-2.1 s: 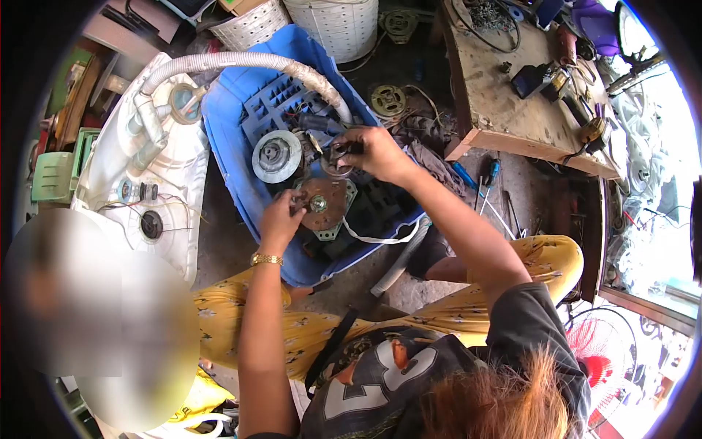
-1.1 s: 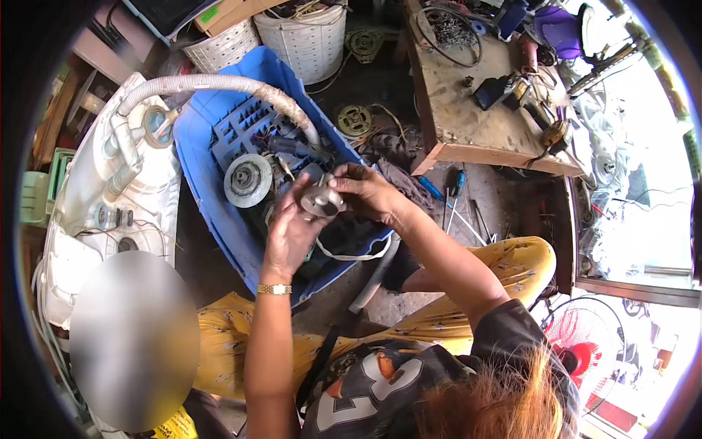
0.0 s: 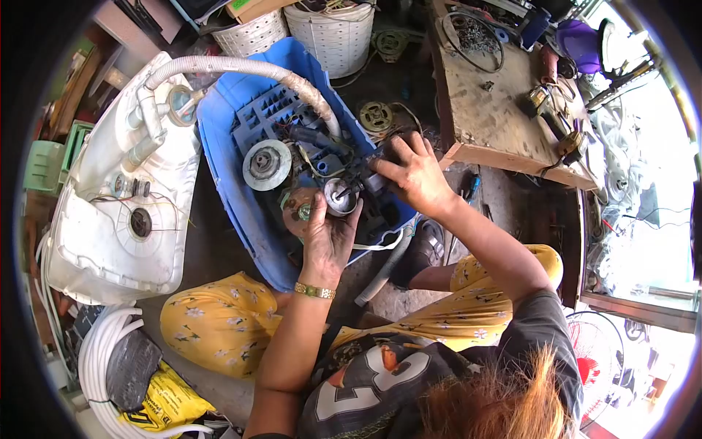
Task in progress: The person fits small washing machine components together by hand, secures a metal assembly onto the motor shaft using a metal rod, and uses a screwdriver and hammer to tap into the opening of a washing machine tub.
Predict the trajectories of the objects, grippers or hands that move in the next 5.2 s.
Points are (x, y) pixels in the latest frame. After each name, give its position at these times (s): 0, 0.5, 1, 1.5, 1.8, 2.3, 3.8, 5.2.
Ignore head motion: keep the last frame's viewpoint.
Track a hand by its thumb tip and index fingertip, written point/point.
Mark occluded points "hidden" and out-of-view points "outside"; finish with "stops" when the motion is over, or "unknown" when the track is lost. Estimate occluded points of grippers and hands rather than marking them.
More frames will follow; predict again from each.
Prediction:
round metal brake drum coupling: (340, 196) (339, 198) (319, 201) (280, 226) (278, 217) (285, 209) (284, 223) (267, 198)
black cordless impact driver: (384, 167) (384, 170) (433, 130) (517, 98) stops
blue plastic washing machine base: (302, 162) (302, 162) (302, 162) (302, 162) (302, 162) (302, 162) (296, 170) (285, 172)
left hand: (315, 193)/(333, 184) (313, 194)/(330, 183) (296, 202)/(313, 184) (263, 223)/(277, 210) (265, 219)/(275, 210) (283, 209)/(279, 199) (286, 229)/(279, 219) (261, 201)/(255, 191)
right hand: (393, 180)/(375, 165) (393, 180)/(373, 170) (425, 138)/(437, 114) (505, 96)/(523, 96) (515, 111)/(536, 115) (418, 142)/(420, 131) (369, 186)/(367, 171) (261, 229)/(262, 208)

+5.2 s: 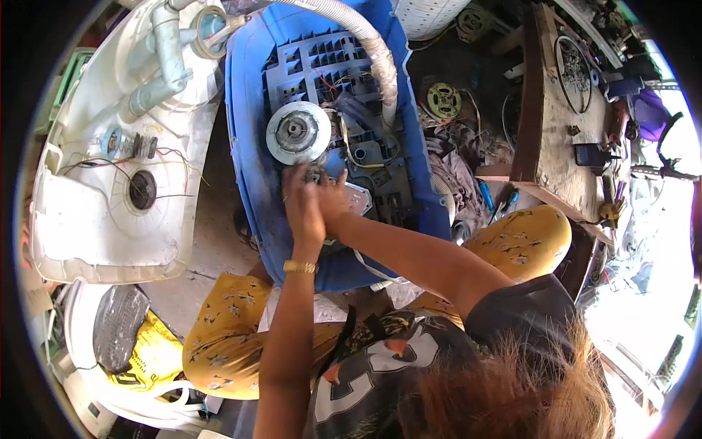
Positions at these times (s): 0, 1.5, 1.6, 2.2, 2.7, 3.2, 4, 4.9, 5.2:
round metal brake drum coupling: (315, 178) (320, 187) (321, 188) (323, 191) (319, 183) (310, 180) (306, 174) (329, 217) (335, 220)
left hand: (313, 187)/(304, 169) (338, 193)/(326, 177) (335, 191)/(324, 180) (333, 178)/(331, 176) (312, 172)/(315, 166) (296, 179)/(309, 174) (307, 176)/(302, 155) (336, 226)/(348, 217) (340, 228)/(337, 207)
right hand: (299, 211)/(302, 183) (293, 207)/(299, 179) (296, 211)/(299, 184) (300, 210)/(302, 186) (304, 206)/(305, 184) (315, 174)/(328, 157) (312, 191)/(322, 162) (464, 230)/(467, 211) (577, 238)/(577, 220)

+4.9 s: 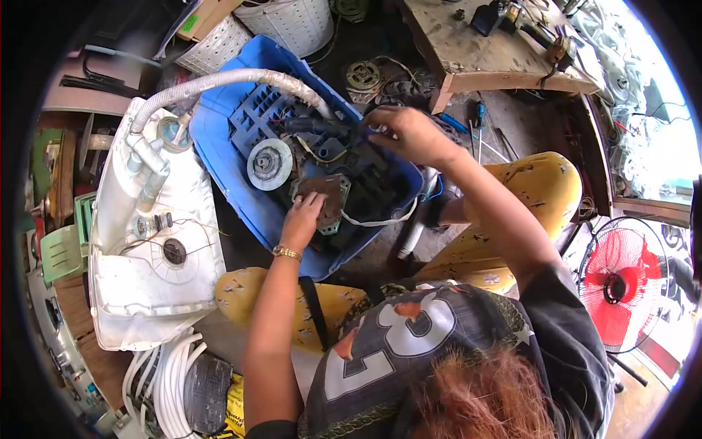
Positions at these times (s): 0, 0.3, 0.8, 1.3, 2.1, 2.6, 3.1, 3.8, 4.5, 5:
metal T-handle socket wrench: hidden hidden hidden hidden hidden (426, 111) (341, 145) (341, 158) stops
left hand: (315, 208)/(320, 196) (318, 207)/(308, 193) (323, 202)/(310, 192) (324, 192)/(317, 189) (324, 195)/(316, 191) (324, 193)/(308, 190) stops
right hand: (373, 139)/(367, 126) (475, 72)/(468, 61) (527, 66)/(518, 56) (511, 149)/(509, 147) (526, 181)/(527, 177) (483, 102)/(481, 98) (363, 117)/(357, 113) (360, 135)/(355, 129) (351, 139)/(350, 132) (350, 144)/(349, 135)

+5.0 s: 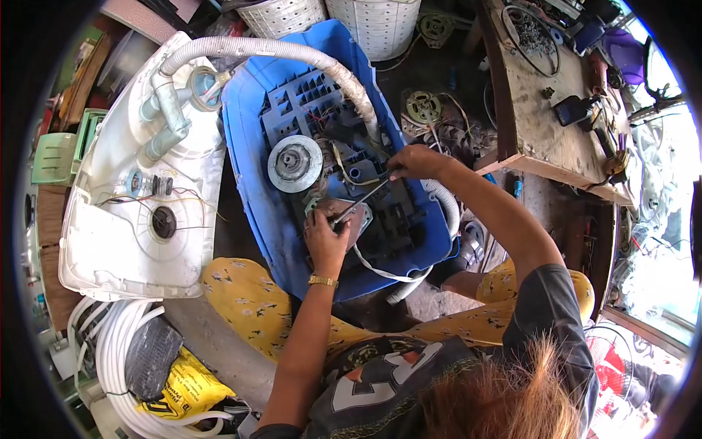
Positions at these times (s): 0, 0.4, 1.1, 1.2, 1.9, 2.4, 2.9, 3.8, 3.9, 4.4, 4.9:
metal T-handle socket wrench: (376, 189) (377, 189) (377, 189) (377, 189) (380, 192) (379, 192) (379, 191) (377, 190) (379, 191) (398, 170) (408, 179)
left hand: (347, 222)/(328, 213) (340, 227)/(326, 214) (339, 225)/(323, 210) (340, 226)/(326, 212) (342, 231)/(332, 217) (341, 229)/(329, 218) (340, 226)/(328, 216) (346, 228)/(326, 210) (347, 225)/(328, 210) (367, 199)/(361, 197) (398, 194)/(391, 182)
right hand: (392, 181)/(394, 170) (392, 181)/(391, 172) (394, 182)/(391, 173) (395, 180)/(394, 173) (399, 183)/(399, 176) (398, 185)/(397, 176) (395, 185)/(393, 177) (385, 188)/(388, 177) (385, 189)/(388, 178) (427, 134)/(434, 123) (436, 143)/(437, 132)

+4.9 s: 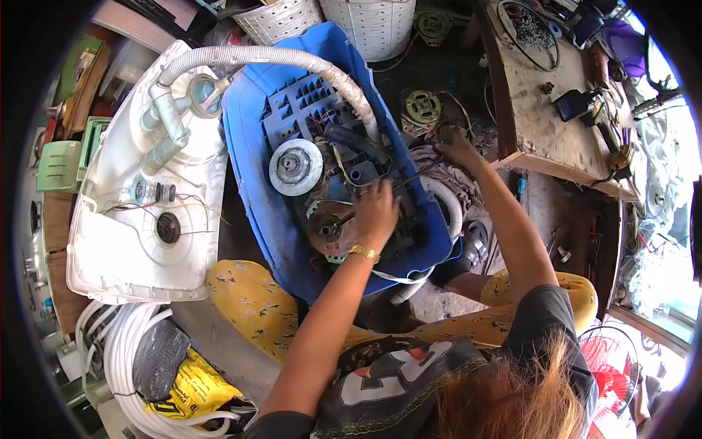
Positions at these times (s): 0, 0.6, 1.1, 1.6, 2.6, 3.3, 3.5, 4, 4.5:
metal T-handle socket wrench: (408, 180) (402, 172) (409, 187) (390, 194) stops
left hand: (396, 196)/(390, 184) (397, 180)/(394, 176) (408, 190)/(404, 186) (344, 231)/(326, 197) (346, 229)/(339, 217) (346, 229)/(339, 216) (348, 228)/(338, 217) (343, 224)/(336, 214) (344, 224)/(336, 214)
right hand: (436, 143)/(437, 131) (445, 153)/(439, 137) (453, 160)/(447, 133) (444, 178)/(439, 161) (425, 170)/(440, 155) (462, 201)/(443, 173) (444, 183)/(443, 163) (443, 180)/(443, 176) (440, 172)/(439, 172)

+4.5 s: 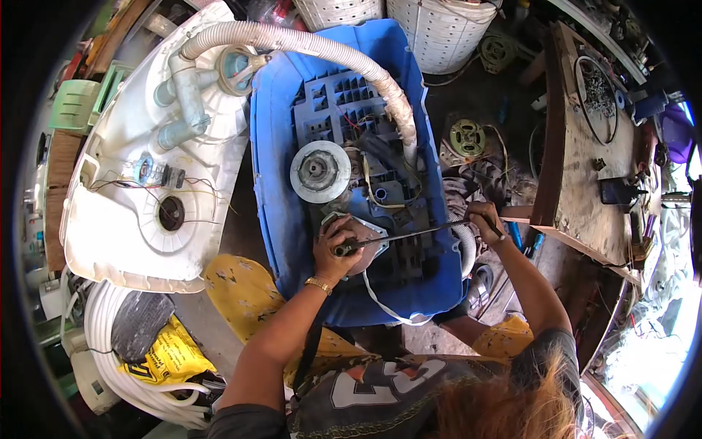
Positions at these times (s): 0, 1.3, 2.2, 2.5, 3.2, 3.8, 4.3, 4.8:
metal T-handle socket wrench: (412, 234) (486, 246) (499, 284) hidden hidden hidden hidden hidden
dark T-handle socket wrench: hidden hidden hidden (517, 266) (508, 318) (494, 264) (515, 244) (527, 246)
right hand: (470, 220)/(468, 219) (523, 254)/(518, 258) (495, 278)/(497, 280) (512, 286)/(514, 287) (547, 336)/(558, 310) (517, 234)/(533, 222) (575, 222)/(578, 226) (602, 228)/(600, 235)

